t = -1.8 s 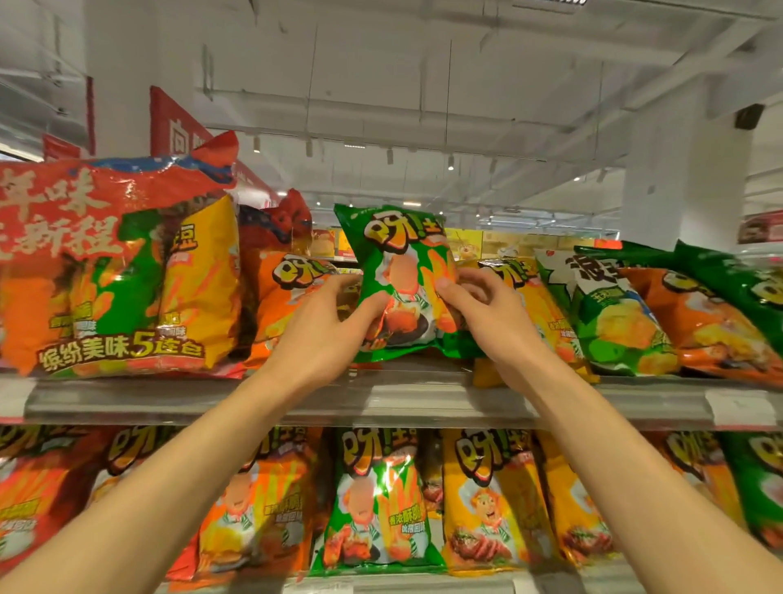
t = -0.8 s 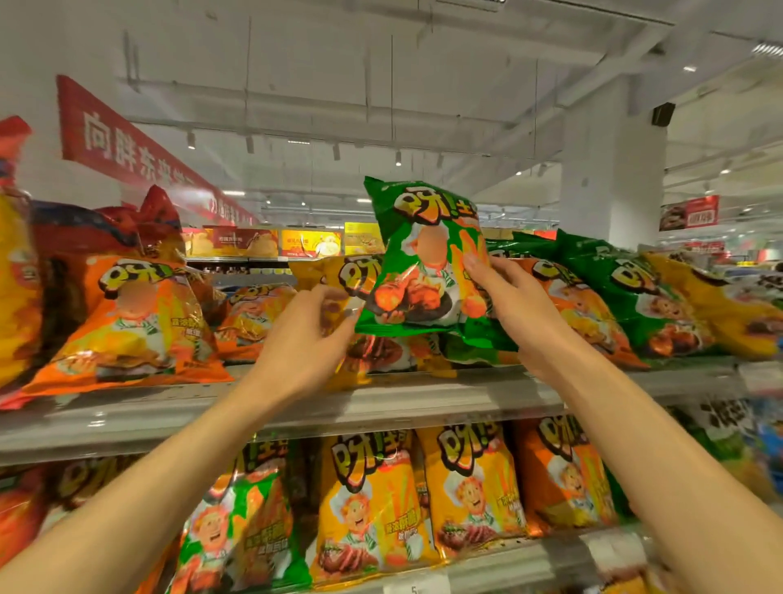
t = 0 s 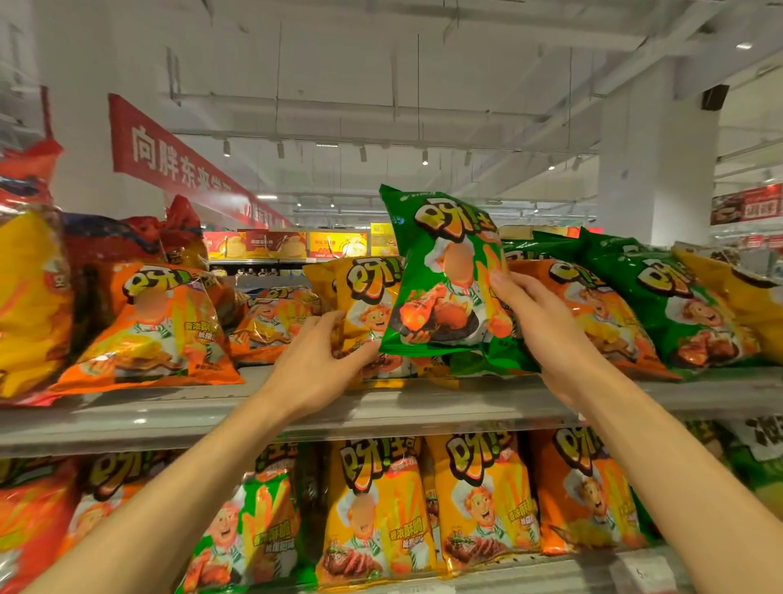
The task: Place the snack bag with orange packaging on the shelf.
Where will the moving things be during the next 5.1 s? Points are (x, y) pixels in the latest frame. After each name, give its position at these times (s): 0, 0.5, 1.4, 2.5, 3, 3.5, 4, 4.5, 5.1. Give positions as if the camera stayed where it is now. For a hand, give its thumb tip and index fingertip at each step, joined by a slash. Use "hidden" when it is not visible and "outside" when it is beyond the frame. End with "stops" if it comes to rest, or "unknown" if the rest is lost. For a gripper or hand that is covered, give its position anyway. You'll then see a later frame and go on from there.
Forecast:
green potato stick snack bag: (450, 279) (454, 286) (573, 261) (510, 276) (536, 266) (619, 281) (601, 302) (574, 302) (574, 302)
orange potato stick snack bag: (593, 316) (593, 316) (593, 316) (588, 293) (641, 254) (718, 268) (732, 275) (732, 269) (575, 270)
yellow potato stick snack bag: (367, 312) (364, 317) (396, 314) stops
left hand: (382, 340)/(355, 316) (356, 309)/(345, 291) (566, 247)/(505, 250) (503, 264)/(448, 254) (541, 262)/(470, 249) (629, 272)/(557, 273) (607, 306)/(563, 291) (663, 264)/(685, 266) (587, 261)/(539, 254)
right hand: (493, 269)/(492, 269) (494, 273)/(499, 271) (633, 250)/(609, 240) (632, 277)/(617, 272) (666, 268)/(682, 233) (739, 286)/(759, 248) (756, 292)/(766, 254) (778, 276)/(779, 243) (633, 273)/(620, 245)

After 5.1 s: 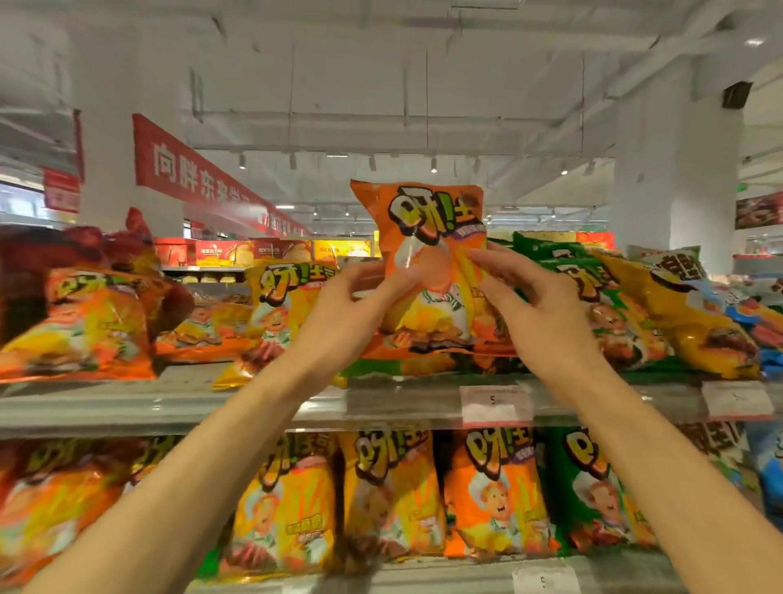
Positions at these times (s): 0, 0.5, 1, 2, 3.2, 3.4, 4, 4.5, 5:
orange potato stick snack bag: (431, 272) (194, 245) (167, 312) (191, 325) (184, 324) (184, 324) (184, 324) (184, 324) hidden
yellow potato stick snack bag: (281, 312) (281, 312) (266, 321) (279, 319) (287, 312) stops
white and green corn chip bag: (379, 322) (379, 322) (379, 322) (379, 322) (335, 287) (299, 286) (316, 368) (618, 593) outside
left hand: (412, 263)/(399, 257) (156, 251)/(170, 250) (129, 314)/(120, 299) (158, 329)/(157, 297) (267, 310)/(282, 297) (264, 286)/(289, 287) (280, 390)/(308, 351) outside/(464, 554) outside
right hand: (484, 275)/(468, 248) (270, 269)/(264, 238) (228, 356)/(290, 297) (248, 338)/(285, 292) (348, 288)/(391, 267) (317, 289)/(356, 265) (323, 390)/(362, 372) outside/(671, 586) outside

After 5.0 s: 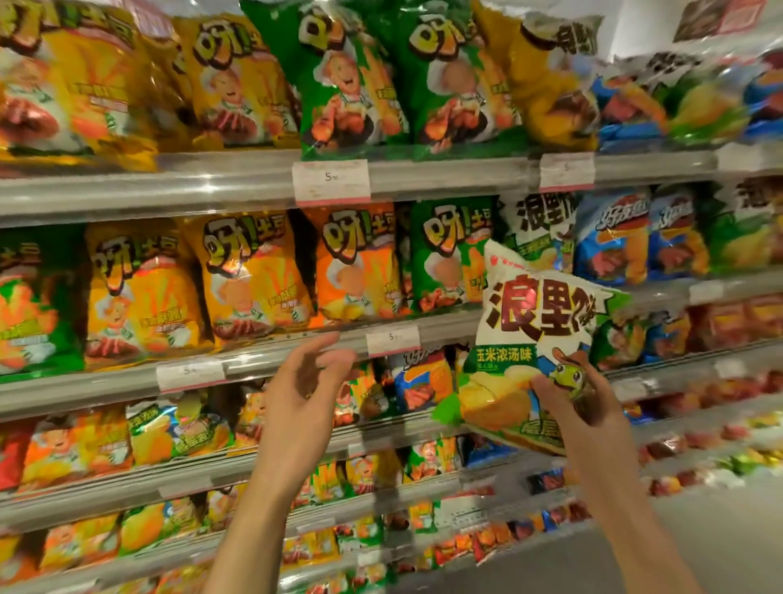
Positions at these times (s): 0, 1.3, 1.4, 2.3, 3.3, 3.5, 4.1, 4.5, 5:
white and green corn chip bag: (529, 349) (702, 178) (697, 166) (712, 77) (551, 77) (548, 77) (552, 83) stops
yellow potato stick snack bag: (544, 80) (544, 80) (544, 80) (570, 24) (502, 21) (505, 24) (461, 38) (374, 120) (282, 142)
left hand: (347, 355)/(343, 335) (598, 100)/(559, 105) (610, 79)/(552, 81) (606, 24)/outside (515, 16)/outside (519, 16)/outside (452, 53)/(399, 7) (357, 149)/(320, 106) (256, 180)/(216, 140)
right hand: (541, 377)/(566, 351) (747, 181)/(721, 162) (744, 171)/(709, 160) (772, 62)/(729, 72) (565, 93)/(565, 50) (561, 97)/(565, 52) (582, 102)/(596, 81) (562, 187)/(557, 178) (510, 203)/(508, 190)

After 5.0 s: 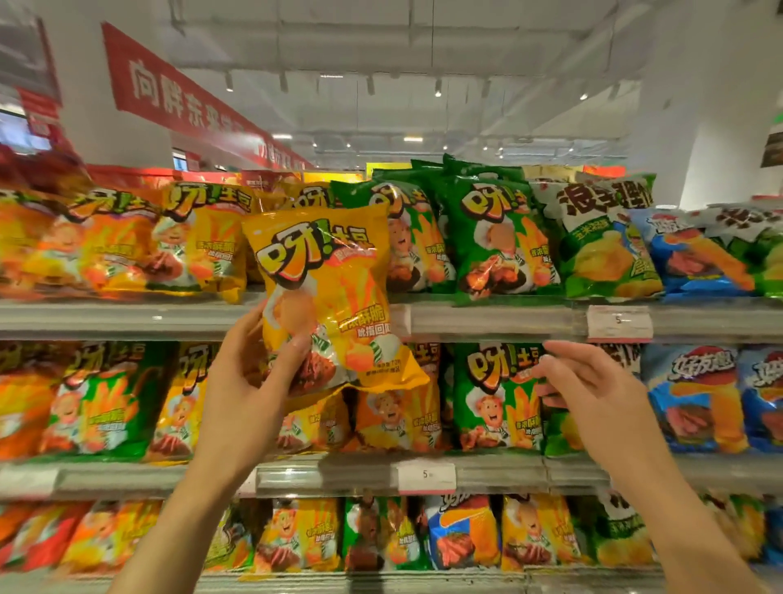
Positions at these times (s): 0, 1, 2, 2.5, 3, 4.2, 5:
green potato stick snack bag: (406, 239) (391, 237) stops
yellow potato stick snack bag: (330, 300) (287, 222) (312, 241) (305, 238) stops
left hand: (301, 335)/(279, 297) (265, 231)/(240, 199) (295, 240)/(279, 221) (307, 257)/(297, 214) (284, 279)/(277, 249) (496, 338)/(490, 321) (658, 338)/(642, 316)
right hand: (545, 361)/(544, 347) (375, 235)/(434, 208) (398, 216)/(427, 206) (372, 247)/(409, 209) (392, 252)/(416, 234) (619, 343)/(611, 313) outside

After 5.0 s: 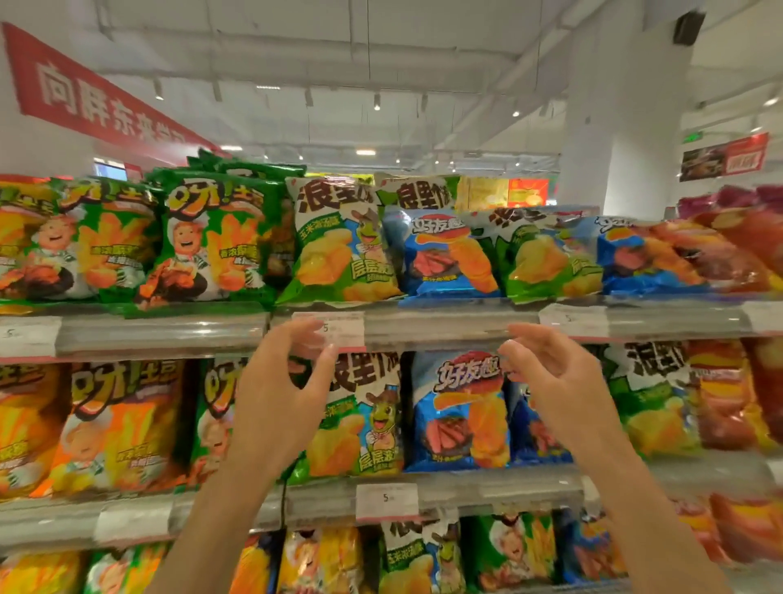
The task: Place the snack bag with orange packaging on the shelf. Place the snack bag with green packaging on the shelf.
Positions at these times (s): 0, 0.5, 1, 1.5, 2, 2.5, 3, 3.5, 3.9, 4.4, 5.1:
blue steak chip bag: (636, 257) (636, 257) (634, 251) (653, 237) (633, 207) (640, 228) (624, 252) (630, 251) (653, 251) stops
blue steak chip bag: (443, 257) (443, 257) (443, 257) (443, 257) (443, 257) (443, 257) (443, 257) (443, 257) (453, 249) (455, 250) (472, 230)
white and green corn chip bag: (544, 255) (544, 255) (544, 255) (547, 254) (551, 254) (554, 253) (560, 253) (560, 252) (549, 255) (540, 255) (558, 241)
left hand: (333, 348)/(323, 322) (515, 288)/(506, 270) (559, 266)/(518, 232) (560, 269)/(520, 237) (535, 225)/(540, 218) (552, 259)/(529, 233) (561, 270)/(529, 236) (553, 269)/(531, 237) (468, 258)/(435, 232) (473, 255)/(446, 221) (478, 237)/(459, 197)
right hand: (508, 341)/(506, 329) (668, 277)/(660, 269) (629, 252)/(653, 230) (660, 226)/(668, 222) (654, 197)/(648, 183) (644, 226)/(656, 212) (628, 263)/(637, 238) (641, 254)/(648, 227) (572, 233)/(580, 224) (558, 236)/(569, 251) (574, 229)/(570, 237)

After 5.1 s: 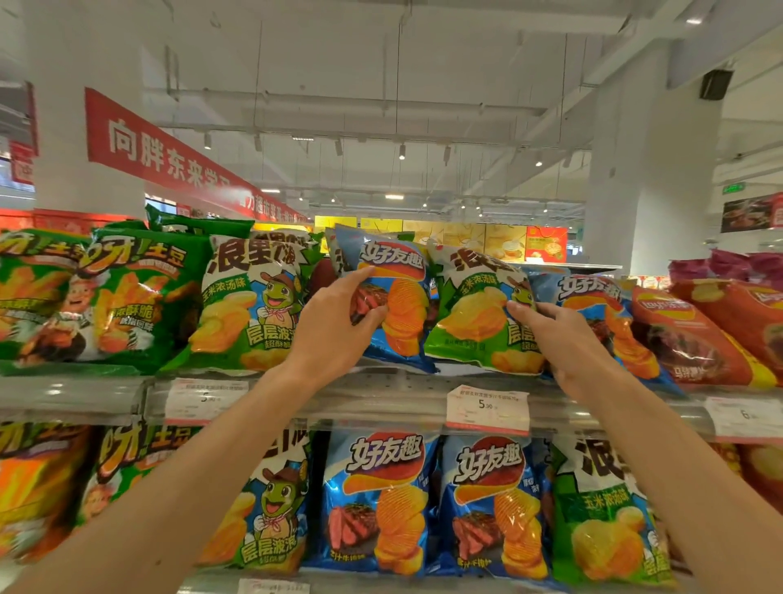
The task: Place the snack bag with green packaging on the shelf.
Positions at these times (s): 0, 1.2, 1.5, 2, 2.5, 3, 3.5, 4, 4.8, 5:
blue steak chip bag: (385, 296) (298, 259) (409, 283) (469, 313) (464, 324) stops
white and green corn chip bag: (483, 312) (369, 314) (369, 314) (373, 313) (371, 322) stops
left hand: (385, 306)/(371, 262) (277, 263)/(263, 215) (387, 284)/(376, 241) (396, 323)/(362, 279) (382, 320)/(368, 278) (382, 327)/(368, 293) (397, 452)/(398, 434) (460, 556)/(461, 533) (491, 536)/(462, 488) (492, 532)/(465, 484)
right hand: (503, 300)/(504, 308) (405, 254)/(409, 267) (424, 284)/(443, 275) (478, 310)/(513, 264) (467, 329)/(481, 292) (480, 323)/(489, 306) (589, 443)/(576, 435) (683, 573)/(671, 567) (602, 527)/(645, 477) (605, 528)/(644, 477)

